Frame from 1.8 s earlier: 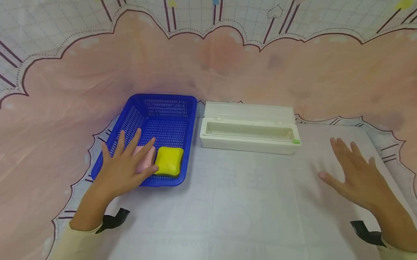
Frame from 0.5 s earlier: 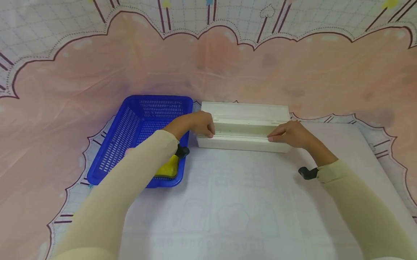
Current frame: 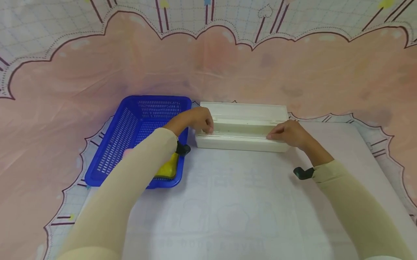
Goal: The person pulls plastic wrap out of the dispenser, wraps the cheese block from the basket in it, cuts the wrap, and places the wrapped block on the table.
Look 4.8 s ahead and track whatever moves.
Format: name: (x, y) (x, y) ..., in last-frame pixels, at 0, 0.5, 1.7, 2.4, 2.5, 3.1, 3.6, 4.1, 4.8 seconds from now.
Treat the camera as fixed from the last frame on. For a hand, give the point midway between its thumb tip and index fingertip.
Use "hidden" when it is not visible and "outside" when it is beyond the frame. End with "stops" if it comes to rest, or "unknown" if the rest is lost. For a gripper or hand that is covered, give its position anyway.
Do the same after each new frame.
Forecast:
clear plastic wrap sheet: (240, 135) (238, 129) (242, 130) (243, 142) (244, 144) (244, 186) (242, 183) (242, 186) (242, 192)
left hand: (206, 132) (206, 123) (196, 123) (191, 148) (189, 153) (187, 227) (198, 232) (202, 222) (216, 204)
right hand: (263, 137) (262, 131) (278, 131) (290, 152) (295, 158) (298, 215) (273, 222) (270, 218) (265, 199)

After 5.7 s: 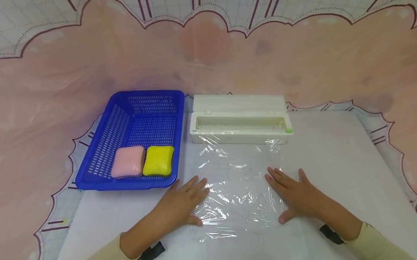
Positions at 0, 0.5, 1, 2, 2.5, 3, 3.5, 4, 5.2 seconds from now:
yellow cheese block: (158, 160) (158, 160) (158, 161) (170, 150) (231, 181) (239, 190) stops
clear plastic wrap sheet: (240, 188) (238, 188) (238, 188) (238, 188) (238, 188) (238, 188) (238, 188) (239, 189) (239, 179)
left hand: (203, 207) (161, 148) (161, 152) (155, 143) (213, 178) (223, 186) (223, 187) (208, 211) (195, 211)

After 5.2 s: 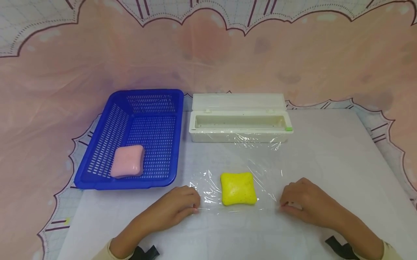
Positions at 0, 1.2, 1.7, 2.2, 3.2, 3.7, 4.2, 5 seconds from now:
yellow cheese block: (238, 188) (238, 188) (238, 187) (240, 176) (236, 152) stops
clear plastic wrap sheet: (238, 178) (237, 172) (238, 172) (239, 164) (237, 151) stops
left hand: (194, 211) (230, 207) (228, 197) (226, 173) (224, 146) (228, 143) (272, 126) (278, 127)
right hand: (277, 210) (242, 201) (240, 199) (241, 173) (239, 145) (250, 139) (273, 126) (275, 128)

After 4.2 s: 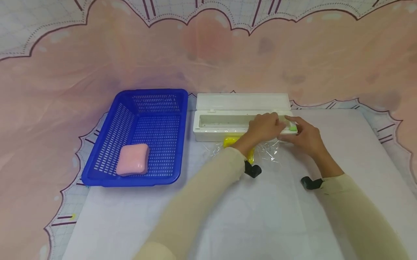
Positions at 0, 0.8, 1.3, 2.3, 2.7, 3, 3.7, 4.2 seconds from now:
green slide cutter: (293, 128) hidden hidden hidden hidden hidden (220, 128) (197, 128)
left hand: (276, 126) (283, 127) (282, 128) (257, 127) (234, 126) (221, 124) (201, 125) (194, 125)

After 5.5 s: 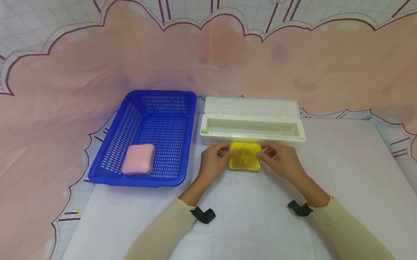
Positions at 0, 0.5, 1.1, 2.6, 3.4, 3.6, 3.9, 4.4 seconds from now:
yellow cheese block: (245, 157) (245, 159) (247, 173) (247, 181) (247, 181) (247, 181) (247, 182) (248, 187)
clear plastic wrap sheet: (245, 155) (245, 158) (246, 171) (246, 179) (245, 182) (245, 182) (245, 183) (247, 189)
left hand: (227, 149) (229, 153) (230, 166) (230, 163) (234, 169) stops
right hand: (254, 151) (253, 155) (255, 168) (258, 163) (247, 165) (245, 170) (245, 170) (257, 181)

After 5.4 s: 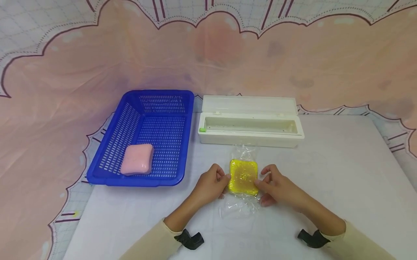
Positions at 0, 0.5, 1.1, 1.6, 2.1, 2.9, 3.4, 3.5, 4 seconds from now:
clear plastic wrap sheet: (243, 180) (243, 178) (244, 175) (244, 172) stops
left hand: (224, 176) (227, 192) (235, 193) (233, 180) (233, 181) (237, 198) (236, 194) stops
right hand: (252, 179) (248, 202) (246, 197) (246, 186) (247, 186) (249, 194) (247, 195) (246, 194) (247, 190)

